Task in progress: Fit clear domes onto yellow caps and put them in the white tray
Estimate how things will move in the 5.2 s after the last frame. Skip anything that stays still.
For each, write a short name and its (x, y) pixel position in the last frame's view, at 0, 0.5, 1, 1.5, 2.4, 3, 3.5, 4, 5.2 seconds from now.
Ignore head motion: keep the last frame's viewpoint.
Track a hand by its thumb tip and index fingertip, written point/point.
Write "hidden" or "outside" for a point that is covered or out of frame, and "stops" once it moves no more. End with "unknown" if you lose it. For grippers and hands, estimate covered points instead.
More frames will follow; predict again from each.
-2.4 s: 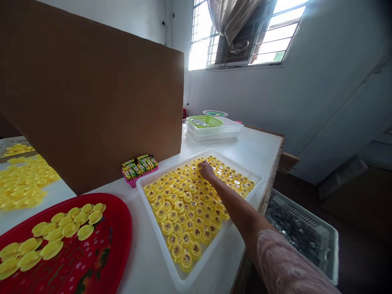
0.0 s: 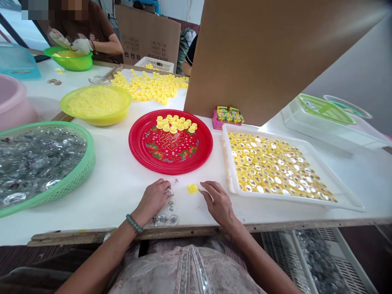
yellow cap: (192, 189) (192, 189) (192, 189) (192, 189) (192, 189) (193, 189) (195, 197) (202, 199) (205, 201)
clear plastic dome: hidden hidden hidden hidden (202, 197) (208, 201) (214, 202) (212, 198) (209, 200)
left hand: (170, 191)/(171, 192) (173, 190)/(173, 191) (176, 190)/(178, 194) (179, 196)/(184, 194) (201, 200)/(198, 193) (198, 193)/(204, 185) (200, 200)/(196, 189) (197, 198)/(206, 195) (202, 197)/(208, 198)
right hand: (204, 191)/(198, 184) (204, 212)/(197, 215) (199, 191)/(192, 191) (201, 202)/(194, 201) (205, 201)/(206, 198) (205, 206)/(207, 198) (213, 207)/(219, 193) (211, 203)/(221, 188) (213, 204)/(207, 186)

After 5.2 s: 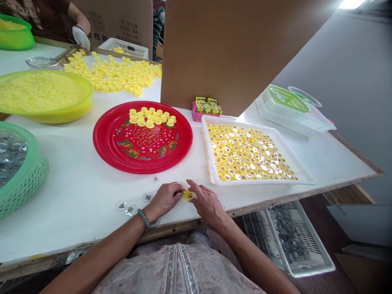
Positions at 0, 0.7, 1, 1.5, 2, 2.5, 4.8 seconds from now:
yellow cap: (187, 195) (186, 195) (186, 194) (185, 193) (185, 195) (185, 196) (249, 142)
clear plastic dome: (189, 195) (188, 194) (186, 194) (185, 192) (185, 194) (186, 194) (252, 140)
left hand: (182, 192)/(188, 192) (182, 191)/(187, 190) (181, 191)/(186, 191) (180, 191)/(187, 191) (185, 193)/(186, 191) (191, 193)/(184, 193) unknown
right hand: (194, 198)/(187, 182) (190, 198)/(187, 181) (187, 198)/(189, 180) (188, 190)/(189, 192) (185, 190)/(188, 192) (185, 189)/(188, 193) (250, 141)/(251, 138)

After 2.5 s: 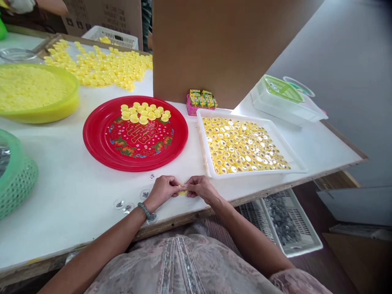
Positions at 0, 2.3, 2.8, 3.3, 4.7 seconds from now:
yellow cap: (183, 191) (247, 134) hidden hidden hidden
yellow cap: (165, 118) (165, 118) (165, 118) hidden (175, 187)
clear plastic dome: (183, 189) (248, 133) hidden hidden hidden
right hand: (183, 185)/(186, 188) (245, 134)/(246, 131) (204, 120)/(202, 116) unknown

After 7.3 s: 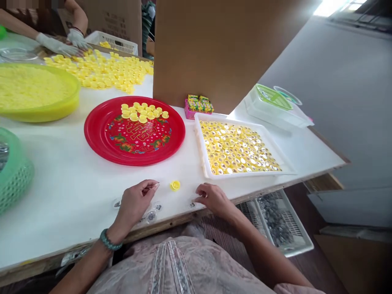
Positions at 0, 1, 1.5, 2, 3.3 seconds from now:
clear plastic dome: (192, 203) (182, 188) (182, 190) (179, 194) (174, 184)
left hand: (157, 186)/(157, 185) (183, 191)/(184, 188) (180, 192)/(181, 191) (180, 192)/(179, 196) (172, 184)/(175, 183)
right hand: (196, 198)/(198, 195) (187, 187)/(186, 190) (185, 189)/(187, 194) (184, 199)/(179, 187) (178, 187)/(173, 185)

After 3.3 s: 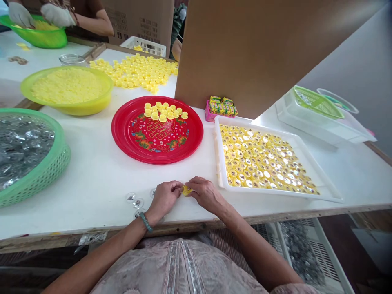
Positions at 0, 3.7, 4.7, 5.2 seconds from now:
yellow cap: (184, 115) (183, 117) (174, 182) (178, 179)
right hand: (189, 192)/(184, 189) (181, 117)/(183, 114) (175, 187)/(172, 180) (163, 201)/(161, 188)

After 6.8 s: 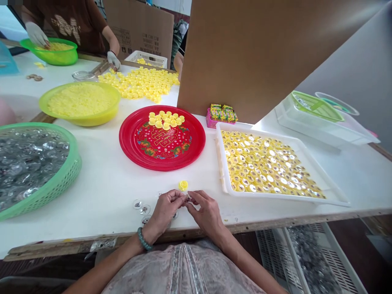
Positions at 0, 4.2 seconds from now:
right hand: (188, 202)/(186, 194) (286, 117)/(284, 113)

